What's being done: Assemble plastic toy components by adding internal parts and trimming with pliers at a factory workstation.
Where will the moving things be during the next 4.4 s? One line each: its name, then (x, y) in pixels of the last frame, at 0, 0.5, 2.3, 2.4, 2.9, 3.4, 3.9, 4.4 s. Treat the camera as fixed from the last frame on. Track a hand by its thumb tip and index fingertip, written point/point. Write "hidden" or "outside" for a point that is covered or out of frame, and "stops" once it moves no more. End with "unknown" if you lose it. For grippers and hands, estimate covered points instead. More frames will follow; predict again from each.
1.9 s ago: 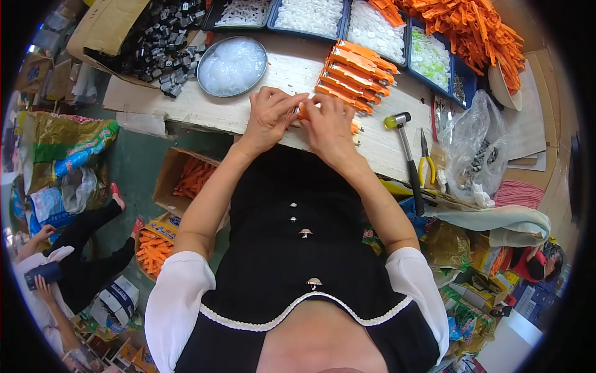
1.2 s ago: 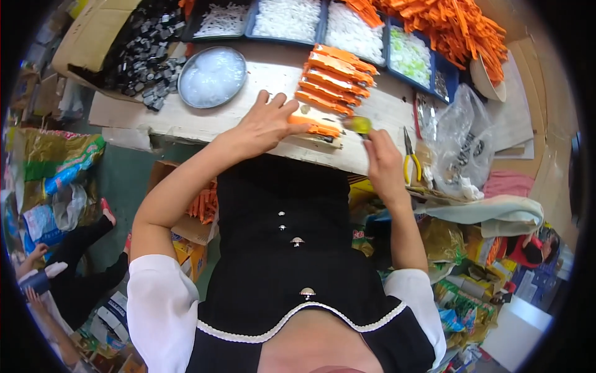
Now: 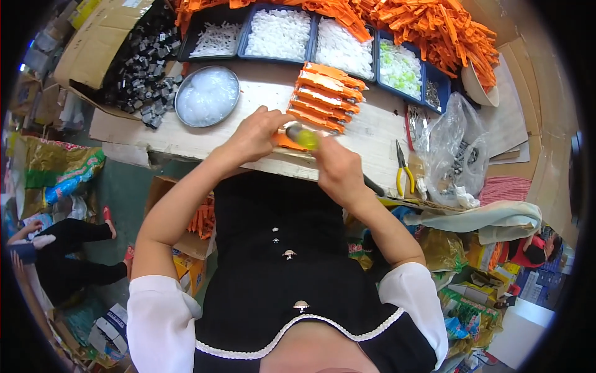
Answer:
small mallet with yellow head and black grip: (337, 162) (343, 138) (386, 173) stops
yellow-handled needle-nose pliers: (402, 168) (402, 168) (400, 156) (408, 161) (354, 160) (324, 164) (323, 184) (305, 176)
orange plastic toy piece: (294, 143) (297, 142) (284, 143) (284, 152) (143, 156) (286, 171) (288, 179) (269, 166)
left hand: (273, 138)/(293, 118) (272, 147)/(280, 131) (291, 130)/(297, 120) (292, 142)/(297, 131) (157, 160)/(129, 128) (296, 164)/(299, 148) (296, 167)/(299, 150) (275, 169)/(280, 154)
right hand: (313, 151)/(313, 143) (306, 123)/(313, 121) (398, 161)/(405, 161) (406, 161)/(409, 161) (373, 149)/(350, 140) (318, 166)/(318, 164) (318, 183)/(316, 174) (307, 185)/(307, 172)

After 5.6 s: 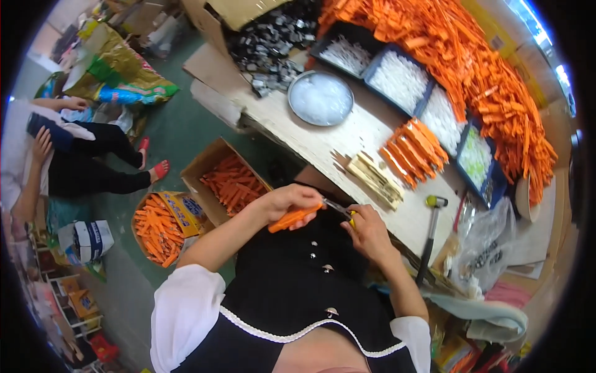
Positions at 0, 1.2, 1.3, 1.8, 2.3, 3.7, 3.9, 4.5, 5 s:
yellow-handled needle-nose pliers: (347, 214) (394, 196) (393, 190) (373, 194) (363, 204) (385, 190) (373, 188) (368, 194) (349, 206)
orange plastic toy piece: hidden (366, 146) (350, 166) (349, 171) (319, 195) hidden hidden hidden hidden
orange plastic toy piece: hidden (426, 132) (426, 132) (426, 132) (426, 132) (349, 170) (346, 165) (344, 169) (304, 205)
left hand: (316, 202)/(322, 207) (373, 128)/(379, 119) (364, 148)/(367, 142) (357, 175)/(358, 164) (342, 179)/(345, 183) (358, 156)/(362, 148) (349, 167)/(352, 157) (348, 171)/(350, 165) (317, 184)/(325, 193)
right hand: (345, 224)/(352, 219) (387, 203)/(392, 198) (387, 198)/(392, 193) (369, 202)/(374, 197) (357, 212)/(367, 211) (380, 198)/(383, 191) (369, 197)/(375, 186) (361, 203)/(368, 199) (345, 216)/(354, 209)

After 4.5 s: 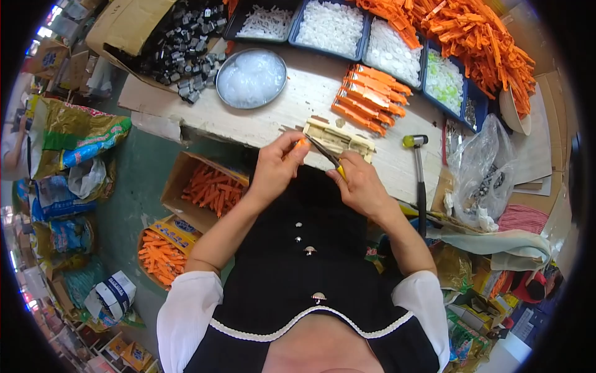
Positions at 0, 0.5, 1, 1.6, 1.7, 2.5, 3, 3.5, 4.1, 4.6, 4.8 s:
yellow-handled needle-nose pliers: (335, 162) (320, 181) (348, 169) (375, 163) (374, 157) (335, 170) (314, 172) (383, 150) (386, 137) (364, 160) (353, 162)
orange plastic toy piece: (298, 147) (268, 199) hidden hidden hidden hidden hidden hidden hidden hidden hidden
orange plastic toy piece: hidden hidden hidden (360, 74) (339, 87) (283, 177) (232, 185) hidden hidden hidden hidden
orange plastic toy piece: hidden hidden hidden hidden hidden hidden hidden hidden (349, 81) (325, 145) (317, 148)
left hand: (304, 147)/(305, 139) (275, 172)/(288, 177) (254, 137)/(251, 135) (363, 86)/(365, 68) (342, 85)/(343, 66) (301, 153)/(305, 155) (259, 184)/(259, 175) (380, 99)/(377, 93) (363, 66)/(365, 53) (334, 141)/(336, 125) (324, 149)/(326, 131)
right hand: (330, 175)/(338, 167) (320, 193)/(325, 183) (347, 180)/(353, 175) (368, 171)/(374, 166) (367, 166)/(372, 161) (329, 181)/(339, 175) (316, 187)/(322, 175) (379, 161)/(380, 153) (382, 145)/(381, 133) (361, 170)/(363, 155) (349, 173)/(353, 158)

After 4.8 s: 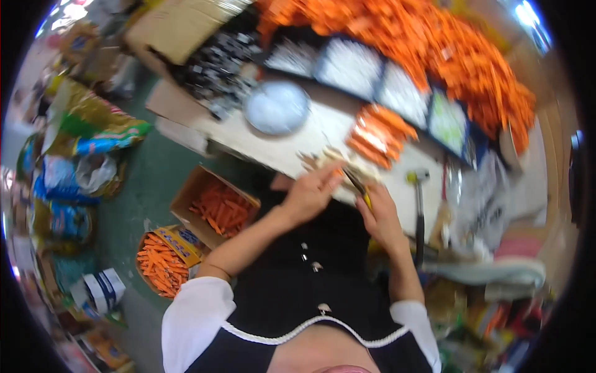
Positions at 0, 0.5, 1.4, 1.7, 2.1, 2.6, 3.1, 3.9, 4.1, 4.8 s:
yellow-handled needle-nose pliers: (363, 192) (356, 202) (352, 202) (367, 205) (377, 194) (353, 189) (341, 201) (375, 202) (384, 191) (369, 186)
orange plastic toy piece: (392, 121) (392, 121) (392, 121) (398, 125) (346, 125) (326, 173) (295, 206) hidden hidden hidden
orange plastic toy piece: hidden hidden hidden hidden hidden hidden hidden hidden (378, 123) (342, 169)
left hand: (340, 178)/(342, 163) (334, 182)/(334, 175) (279, 169)/(278, 161) (396, 132)/(400, 123) (345, 114)/(352, 106) (331, 175)/(331, 163) (309, 183)/(317, 187) (385, 157)/(390, 151) (379, 131)/(378, 124) (349, 168)/(350, 153)
right hand: (358, 202)/(363, 189) (350, 210)/(360, 209) (349, 214)/(356, 208) (364, 215)/(371, 213) (373, 202)/(378, 198) (349, 199)/(353, 189) (337, 213)/(345, 208) (372, 210)/(374, 203) (379, 196)/(380, 193) (365, 190)/(365, 185)

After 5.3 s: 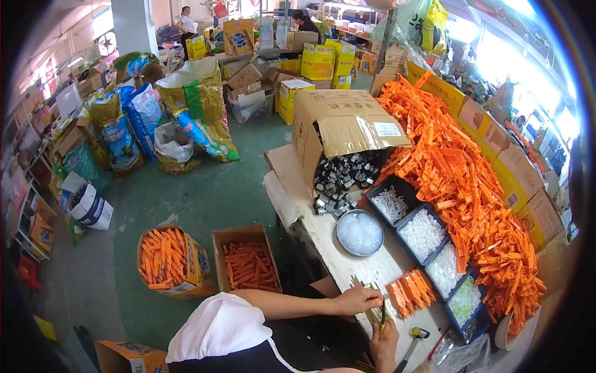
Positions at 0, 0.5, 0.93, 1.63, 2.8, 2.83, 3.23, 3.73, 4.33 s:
yellow-handled needle-nose pliers: (383, 321) (370, 334) (371, 337) (372, 333) (363, 336) (364, 336) (391, 325) (389, 314) (383, 317)
orange plastic toy piece: (372, 300) (337, 321) (335, 323) (304, 295) hidden hidden hidden hidden hidden
orange plastic toy piece: hidden hidden hidden hidden (413, 294) (413, 293) (394, 271) (380, 291) (375, 295)
left hand: (381, 302)/(382, 297) (363, 315)/(363, 321) (361, 317)/(361, 325) (322, 275)/(328, 287) (397, 306)/(402, 305) (397, 307)/(400, 305) (398, 267)/(406, 261) (382, 295)/(387, 288) (378, 299)/(381, 291)
right hand: (376, 325)/(379, 326) (361, 338)/(369, 327) (363, 342)/(371, 338) (363, 335)/(371, 326) (355, 343)/(363, 341) (357, 343)/(365, 341) (384, 330)/(390, 328) (382, 318)/(387, 314) (375, 322)/(381, 319)

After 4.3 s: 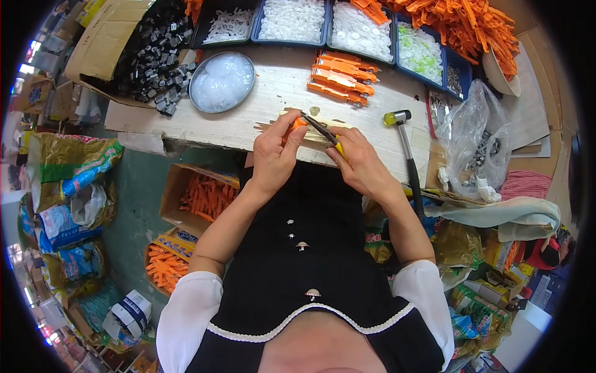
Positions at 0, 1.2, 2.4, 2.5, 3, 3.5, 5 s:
yellow-handled needle-nose pliers: (333, 140) (319, 157) (324, 135) (323, 138) (302, 164) (339, 143) (316, 165)
orange plastic toy piece: hidden hidden (285, 123) (285, 125) (251, 185) hidden hidden
left hand: (303, 129)/(299, 116) (219, 172)/(214, 160) (291, 126)/(291, 110) (293, 128)/(290, 112) (259, 164)/(270, 167) (323, 94)/(324, 83) (269, 152)/(283, 158)
right hand: (330, 154)/(334, 143) (320, 173)/(328, 165) (322, 147)/(325, 136) (321, 149)/(326, 142) (305, 180)/(314, 170) (336, 155)/(345, 149) (311, 179)/(322, 168)

